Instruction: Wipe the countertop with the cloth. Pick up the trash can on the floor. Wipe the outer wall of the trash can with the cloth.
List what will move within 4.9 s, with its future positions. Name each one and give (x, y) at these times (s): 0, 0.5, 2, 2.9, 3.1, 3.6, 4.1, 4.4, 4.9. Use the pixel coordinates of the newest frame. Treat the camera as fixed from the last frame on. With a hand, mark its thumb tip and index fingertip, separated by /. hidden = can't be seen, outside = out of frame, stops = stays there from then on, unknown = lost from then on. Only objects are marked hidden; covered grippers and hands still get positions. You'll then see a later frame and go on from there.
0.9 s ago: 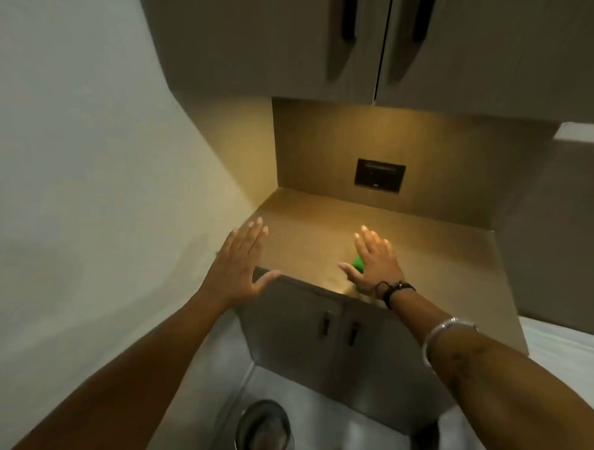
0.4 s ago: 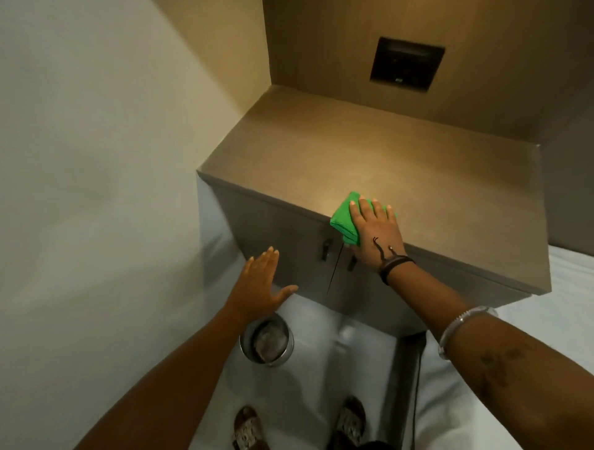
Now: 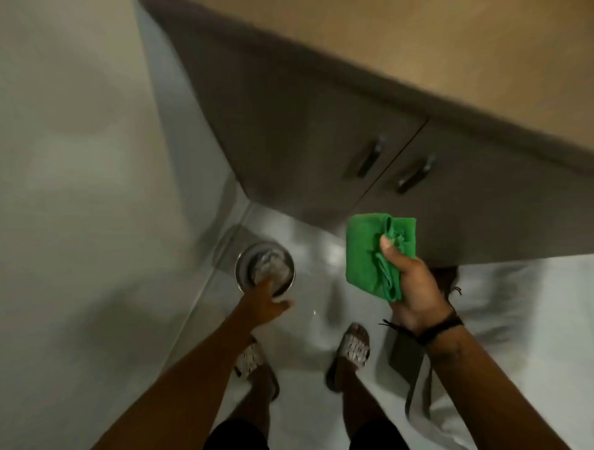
green cloth: (379, 253) (331, 278) (297, 248) (292, 258) (316, 256) (320, 275) (299, 273) (275, 257) (280, 267)
perforated metal trash can: (265, 269) (269, 264) (266, 265) (282, 272) (283, 271) (281, 283) (277, 284) (275, 290) (269, 289)
left hand: (293, 302)/(277, 282) (301, 268)/(298, 274) (261, 260)/(264, 258) (267, 293)/(278, 274) (274, 285)/(279, 267) (275, 281)/(279, 279) (272, 297)/(272, 289) (273, 309)/(279, 300) (262, 312)/(267, 304)
right hand: (380, 246)/(367, 234) (331, 272)/(327, 273) (292, 246)/(293, 245) (291, 260)/(295, 249) (312, 254)/(315, 254) (316, 273)/(321, 273) (296, 275)/(300, 267) (273, 262)/(274, 251) (278, 267)/(279, 260)

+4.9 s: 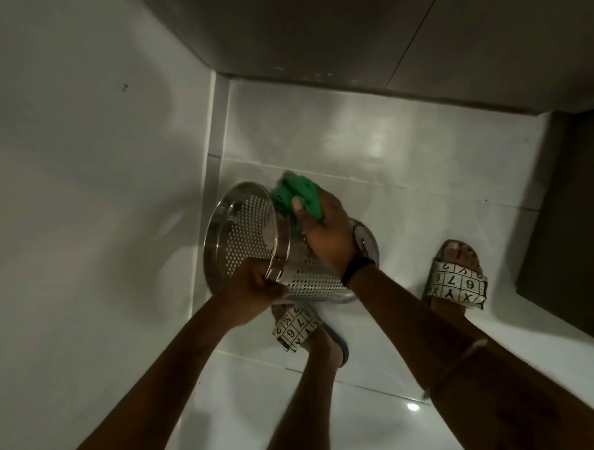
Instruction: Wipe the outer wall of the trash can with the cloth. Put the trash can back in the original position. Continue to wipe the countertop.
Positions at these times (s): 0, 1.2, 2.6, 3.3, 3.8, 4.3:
green cloth: (298, 194) (270, 163) (262, 214) (355, 188) hidden hidden
perforated metal trash can: (286, 247) (289, 221) (287, 251) (222, 194) hidden hidden
left hand: (285, 291)/(290, 279) (282, 275)/(289, 255) (279, 303)/(277, 266) (268, 247)/(276, 227) unknown
right hand: (294, 197)/(292, 180) (270, 176)/(271, 149) (269, 233)/(269, 202) (384, 163)/(351, 177) unknown

